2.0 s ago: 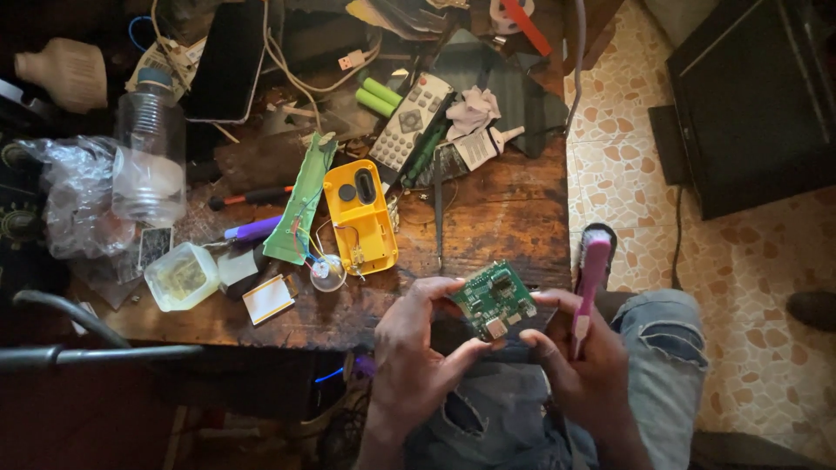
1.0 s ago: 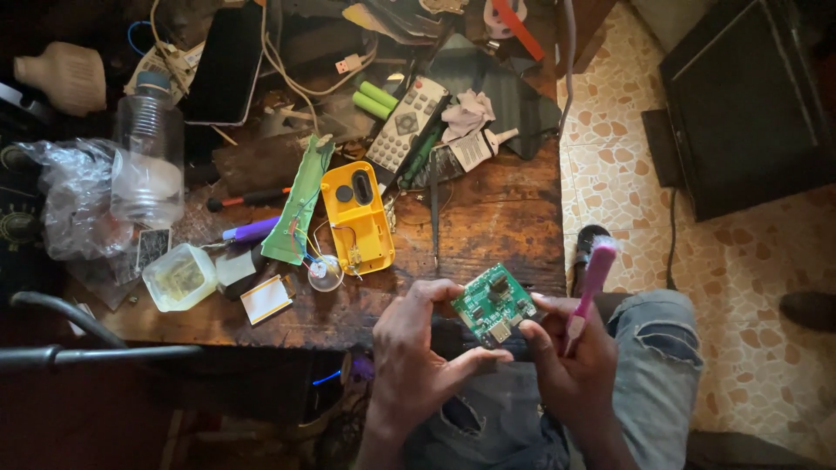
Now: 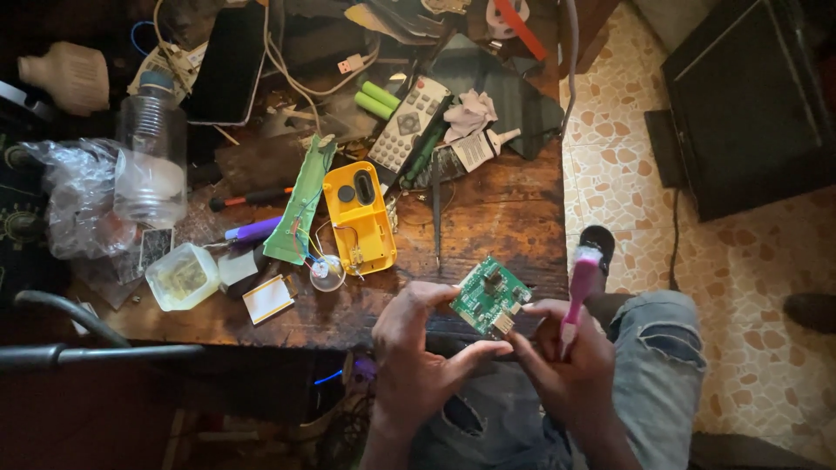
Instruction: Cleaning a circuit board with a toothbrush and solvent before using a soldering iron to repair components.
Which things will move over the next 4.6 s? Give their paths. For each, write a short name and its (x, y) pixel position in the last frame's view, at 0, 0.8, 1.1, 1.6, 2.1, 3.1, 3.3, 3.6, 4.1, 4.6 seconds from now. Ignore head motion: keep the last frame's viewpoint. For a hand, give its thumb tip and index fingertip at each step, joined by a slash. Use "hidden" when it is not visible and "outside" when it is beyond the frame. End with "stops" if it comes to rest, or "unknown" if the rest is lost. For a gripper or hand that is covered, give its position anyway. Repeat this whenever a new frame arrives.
green circuit board with USB ports: (491, 298) (488, 289) (487, 298) (481, 315) (494, 318) (485, 346) (487, 344) (495, 334) (499, 333) (501, 330)
pink toothbrush: (577, 298) (566, 298) (565, 298) (553, 299) (530, 308) (575, 318) (577, 325) (594, 324) (611, 321) (611, 322)
left hand: (510, 349)/(456, 296) (459, 314)/(457, 296) (469, 328)/(453, 291) (482, 358)/(460, 273) (513, 353)/(476, 285) (479, 395)/(462, 290) (485, 387)/(472, 291) (485, 377)/(479, 293) (487, 380)/(478, 293) (490, 385)/(472, 292)
right hand: (510, 335)/(527, 314) (498, 337)/(523, 301) (501, 340)/(520, 300) (499, 355)/(511, 309) (497, 351)/(511, 312) (505, 385)/(521, 311) (507, 386)/(521, 313) (514, 375)/(533, 306) (524, 369)/(545, 310) (525, 365)/(544, 310)

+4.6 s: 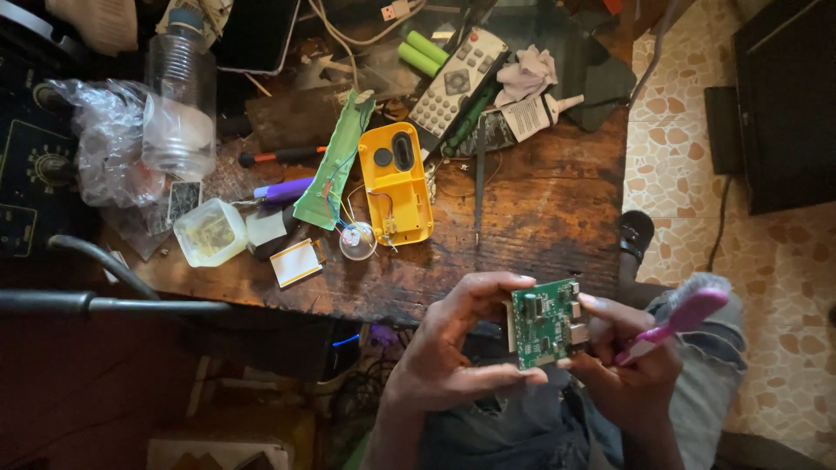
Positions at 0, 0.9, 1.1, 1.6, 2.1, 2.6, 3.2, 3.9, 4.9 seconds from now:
pink toothbrush: (670, 324) (685, 321) (682, 318) (691, 306) (698, 306) (702, 310) (700, 306) (702, 307) (692, 306)
left hand: (538, 384)/(524, 280) (547, 378)/(540, 287) (551, 373)/(545, 283) (558, 366)/(551, 276) (565, 367)/(550, 277) stops

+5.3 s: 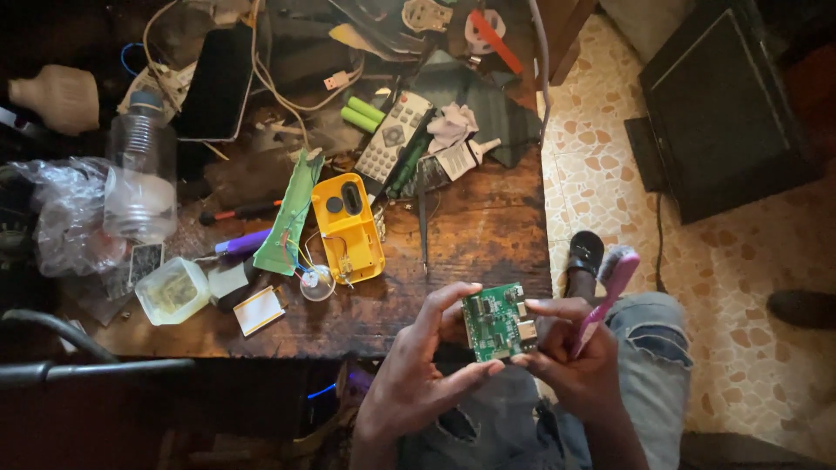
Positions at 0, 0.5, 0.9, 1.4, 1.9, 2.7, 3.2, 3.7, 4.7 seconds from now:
green circuit board with USB ports: (499, 322) (500, 323) (506, 339) (516, 347) (513, 342) (361, 222) (344, 107) (350, 103) (350, 103)
pink toothbrush: (604, 303) (596, 296) (605, 292) (622, 280) (611, 276) (435, 128) (378, 22) (423, 53) (423, 53)
clear plastic bottle with blue cap: (141, 170) (141, 170) (141, 170) (141, 170) (141, 170) (141, 170) (141, 170) (154, 163) (147, 152)
black smartphone: (216, 84) (216, 84) (216, 84) (216, 84) (216, 84) (216, 84) (216, 84) (216, 84) (206, 62)
left hand: (501, 369)/(478, 288) (500, 370)/(477, 288) (504, 387)/(487, 298) (504, 402)/(494, 312) (494, 401)/(487, 311) (392, 267)/(335, 203) (339, 114)/(290, 50) (135, 156)/(112, 117) (241, 125)/(218, 124)
right hand: (514, 357)/(531, 308) (516, 360)/(532, 304) (550, 337)/(530, 302) (554, 345)/(550, 314) (542, 334)/(535, 311) (457, 175)/(449, 152) (393, 53)/(380, 15) (355, 106)/(350, 102) (351, 116)/(349, 114)

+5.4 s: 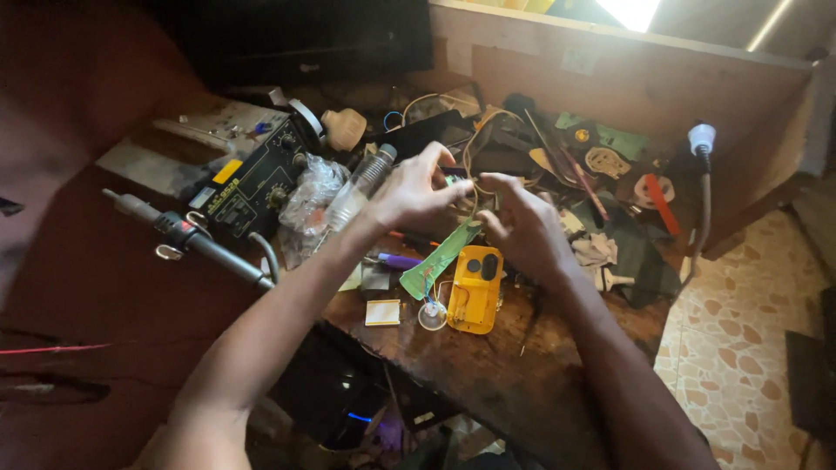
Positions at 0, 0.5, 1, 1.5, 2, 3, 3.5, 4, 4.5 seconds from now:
small circuit board with yellow transformer: (456, 187) (516, 219) (561, 403) (534, 415) (522, 396) (515, 399) (517, 394) (485, 395) (449, 380)
white-handled soldering iron: (701, 138) (701, 138) (701, 138) (701, 138) (701, 138) (701, 138) (701, 138) (693, 146) (790, 279)
left hand: (468, 184)/(452, 169) (512, 243)/(504, 213) (552, 427)/(542, 389) (522, 427)/(510, 398) (512, 413)/(507, 394) (496, 384)/(484, 410) (511, 406)/(506, 389) (507, 391)/(476, 403) (447, 349)/(443, 379)
right hand: (484, 215)/(484, 181) (510, 229)/(521, 200) (580, 437)/(581, 383) (549, 434)/(562, 390) (534, 425)/(534, 406) (525, 415)/(531, 411) (545, 415)/(558, 386) (630, 174)/(690, 155) (794, 329)/(799, 315)

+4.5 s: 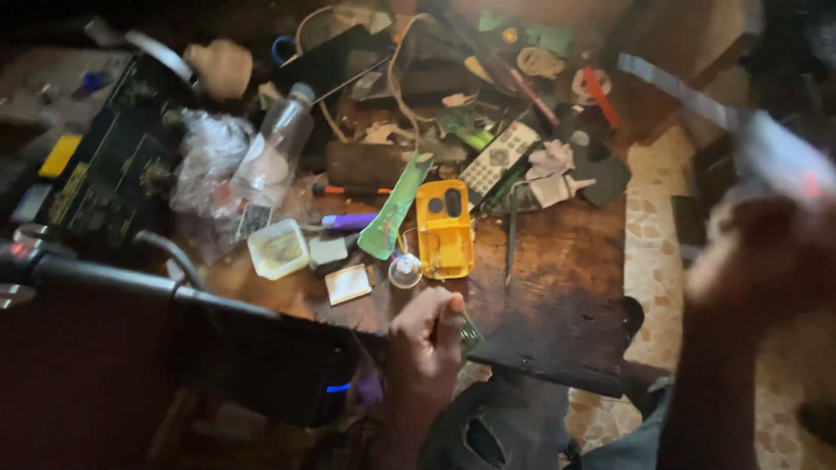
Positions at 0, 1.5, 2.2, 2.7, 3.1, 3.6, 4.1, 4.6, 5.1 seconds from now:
small circuit board with yellow transformer: (468, 334) (459, 310) stops
white-handled soldering iron: (758, 137) (593, 295) (595, 296) (597, 311) stops
left hand: (459, 302)/(457, 334) (461, 302)/(466, 284) stops
right hand: (793, 182)/(793, 168) (600, 289)/(588, 284) (596, 291)/(586, 290) (596, 306)/(590, 302) (602, 306)/(595, 299) stops

